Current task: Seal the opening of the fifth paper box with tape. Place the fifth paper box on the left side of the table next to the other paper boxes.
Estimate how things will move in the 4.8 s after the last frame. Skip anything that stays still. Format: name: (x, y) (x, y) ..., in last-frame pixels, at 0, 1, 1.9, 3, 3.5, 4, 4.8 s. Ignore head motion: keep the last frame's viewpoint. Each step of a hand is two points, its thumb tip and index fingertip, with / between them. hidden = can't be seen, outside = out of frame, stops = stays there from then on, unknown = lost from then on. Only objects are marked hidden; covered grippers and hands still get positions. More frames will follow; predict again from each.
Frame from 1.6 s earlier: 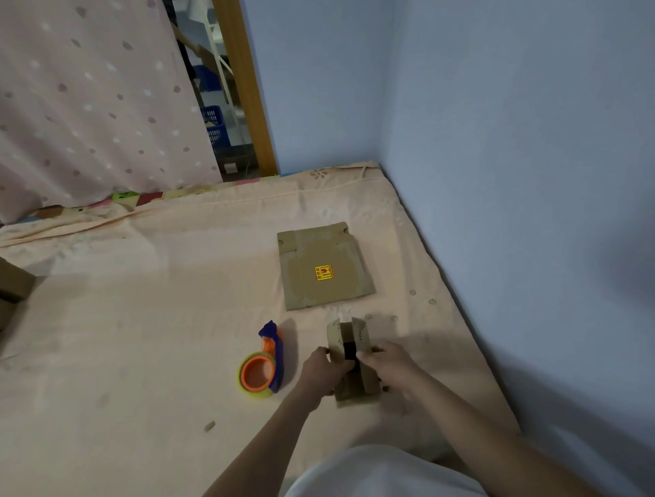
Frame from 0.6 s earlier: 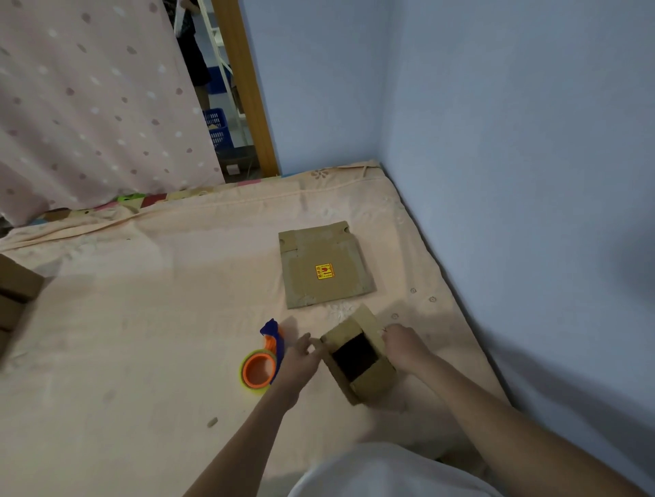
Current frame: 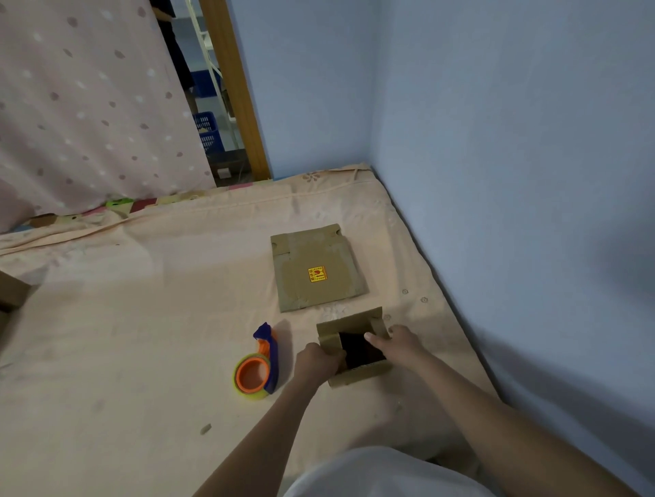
small brown cardboard box: (354, 348) (358, 348) (288, 326) outside outside outside outside
left hand: (339, 352)/(327, 358) (318, 333)/(320, 335) (241, 314)/(259, 322) outside outside outside outside
right hand: (365, 333)/(387, 330) (384, 325)/(391, 337) (316, 287)/(322, 296) outside outside outside outside

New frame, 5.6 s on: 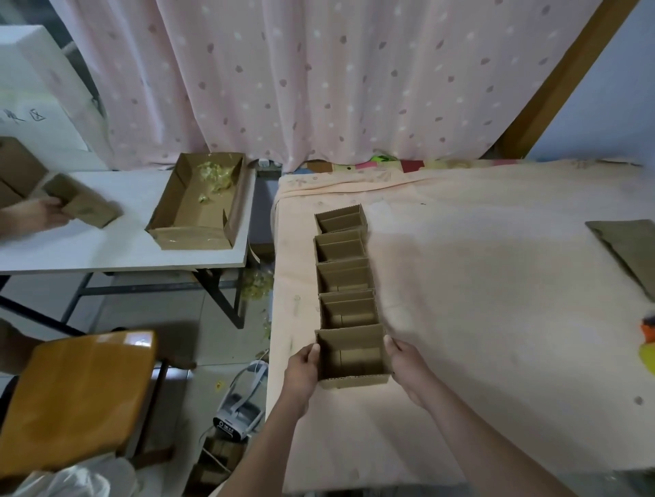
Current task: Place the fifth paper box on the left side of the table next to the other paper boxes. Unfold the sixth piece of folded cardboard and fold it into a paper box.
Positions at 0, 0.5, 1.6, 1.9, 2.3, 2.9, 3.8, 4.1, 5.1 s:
cardboard box with yellow sticker: (629, 249) (629, 249) (629, 249) (629, 249) (629, 249) (629, 249) (629, 249) (629, 249) (648, 271)
left hand: (316, 343)/(319, 344) (318, 329)/(312, 321) outside/(653, 224) outside outside outside outside outside (641, 266)/(635, 270)
right hand: (386, 334)/(387, 332) (391, 321)/(398, 317) outside outside outside outside outside outside outside

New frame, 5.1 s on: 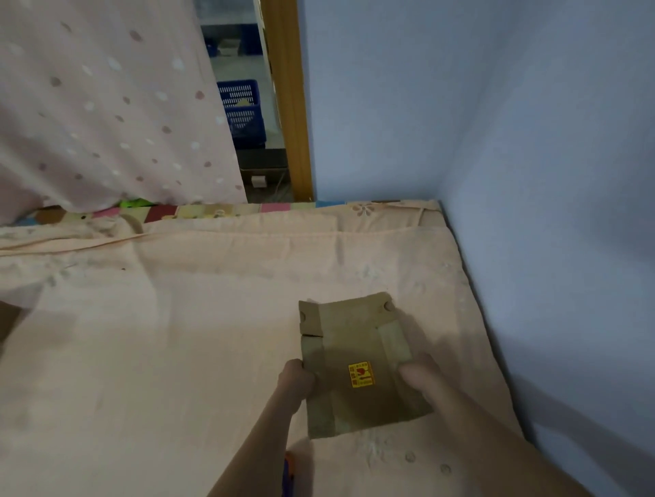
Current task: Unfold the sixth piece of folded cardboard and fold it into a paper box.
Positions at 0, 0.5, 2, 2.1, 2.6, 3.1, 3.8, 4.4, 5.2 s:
cardboard box with yellow sticker: (359, 367) (375, 358) outside outside outside outside outside stops
left hand: (311, 373)/(311, 375) (323, 379)/(322, 379) outside/(354, 474) outside/(354, 485) outside/(326, 481) (351, 488)/(342, 475) outside/(332, 477) outside outside
right hand: (396, 365)/(405, 366) (419, 352)/(426, 350) outside outside outside outside outside outside outside/(476, 478)

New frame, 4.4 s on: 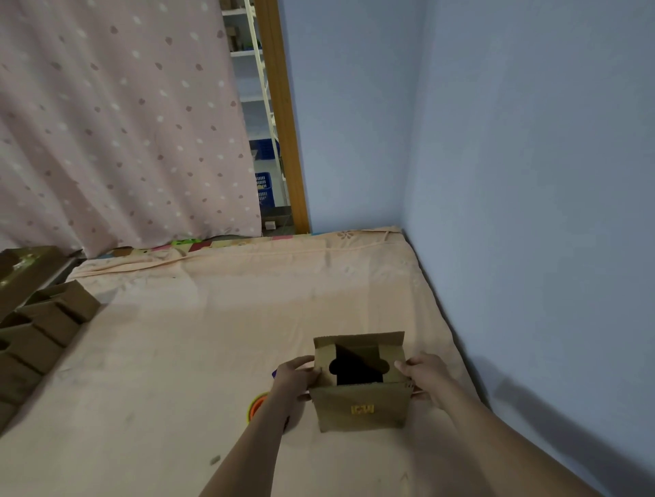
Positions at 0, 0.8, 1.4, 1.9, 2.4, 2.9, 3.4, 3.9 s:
cardboard box with yellow sticker: (360, 383) (362, 384) (363, 387) (362, 387) (362, 386) (363, 379) (357, 349) (352, 330)
left hand: (319, 369)/(318, 360) (317, 366)/(318, 365) (324, 368)/(321, 370) (327, 367)/(320, 359) (324, 364)/(318, 351) (336, 361)/(320, 346) (321, 320)/(320, 339) (327, 326)/(320, 343)
right hand: (395, 363)/(402, 367) (397, 330)/(397, 331) (396, 364)/(398, 345) (374, 374)/(391, 340) (378, 365)/(390, 345) (378, 364)/(393, 343) (380, 350)/(385, 322) (374, 348)/(394, 309)

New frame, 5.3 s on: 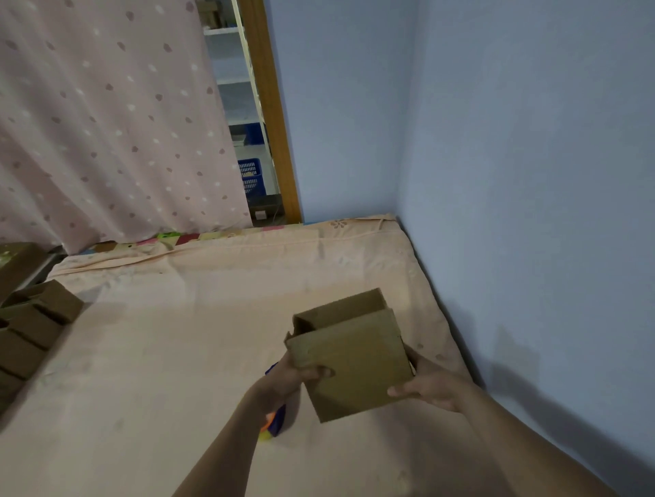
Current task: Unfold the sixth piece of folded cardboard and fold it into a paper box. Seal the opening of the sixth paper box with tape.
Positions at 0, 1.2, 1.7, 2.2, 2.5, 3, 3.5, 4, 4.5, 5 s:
cardboard box with yellow sticker: (351, 356) (365, 387) (365, 389) (365, 388) (365, 393) (363, 393) (366, 394) (362, 391) stops
orange and blue tape dispenser: (273, 415) (273, 415) (273, 415) (273, 415) (273, 415) (273, 415) (273, 415) (273, 415) (263, 395) (269, 384)
left hand: (331, 377)/(327, 343) (317, 416)/(326, 374) (324, 373)/(316, 376) (305, 360)/(316, 378) (321, 369)/(318, 378) (323, 378)/(319, 382) (328, 380)/(316, 382) (307, 379)/(307, 382) (280, 414)/(278, 419) (265, 402)/(267, 402)
right hand: (387, 398)/(390, 347) (409, 359)/(404, 358) (402, 379)/(407, 369) (402, 344)/(402, 347) (401, 366)/(393, 357) (378, 394)/(394, 358) (382, 385)/(395, 361) (341, 390)/(355, 354) (341, 387)/(355, 355) (335, 388)/(354, 354)

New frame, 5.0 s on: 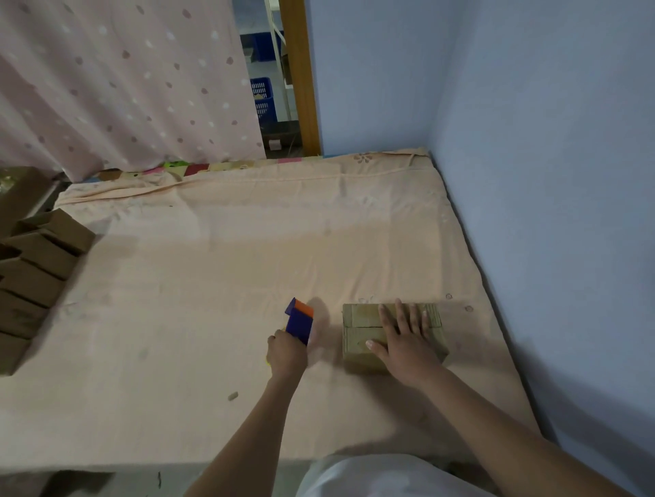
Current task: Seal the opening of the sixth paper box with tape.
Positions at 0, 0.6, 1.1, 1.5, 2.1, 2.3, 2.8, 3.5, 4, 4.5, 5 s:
cardboard box with yellow sticker: (391, 337) (391, 340) (399, 351) stops
orange and blue tape dispenser: (295, 330) (360, 304) (372, 326) (376, 326) (377, 326) (380, 322) (382, 328) (375, 327) (383, 330) stops
left hand: (288, 343)/(289, 343) (360, 320)/(346, 303) (366, 341)/(359, 319) (367, 344)/(364, 315) (368, 340)/(368, 310) (370, 335)/(378, 293) (365, 339)/(379, 305) (359, 336)/(377, 306) (370, 331)/(389, 306) (375, 332)/(392, 308) (378, 334)/(392, 308)
right hand: (366, 338)/(384, 301) (370, 335)/(383, 303) (429, 313)/(417, 311) (414, 320)/(404, 320) (416, 327)/(411, 326) (423, 328)/(419, 326) (424, 329)/(422, 331) (443, 328)/(447, 328) (453, 331)/(452, 334) (451, 336)/(450, 340) (436, 326)/(443, 335)

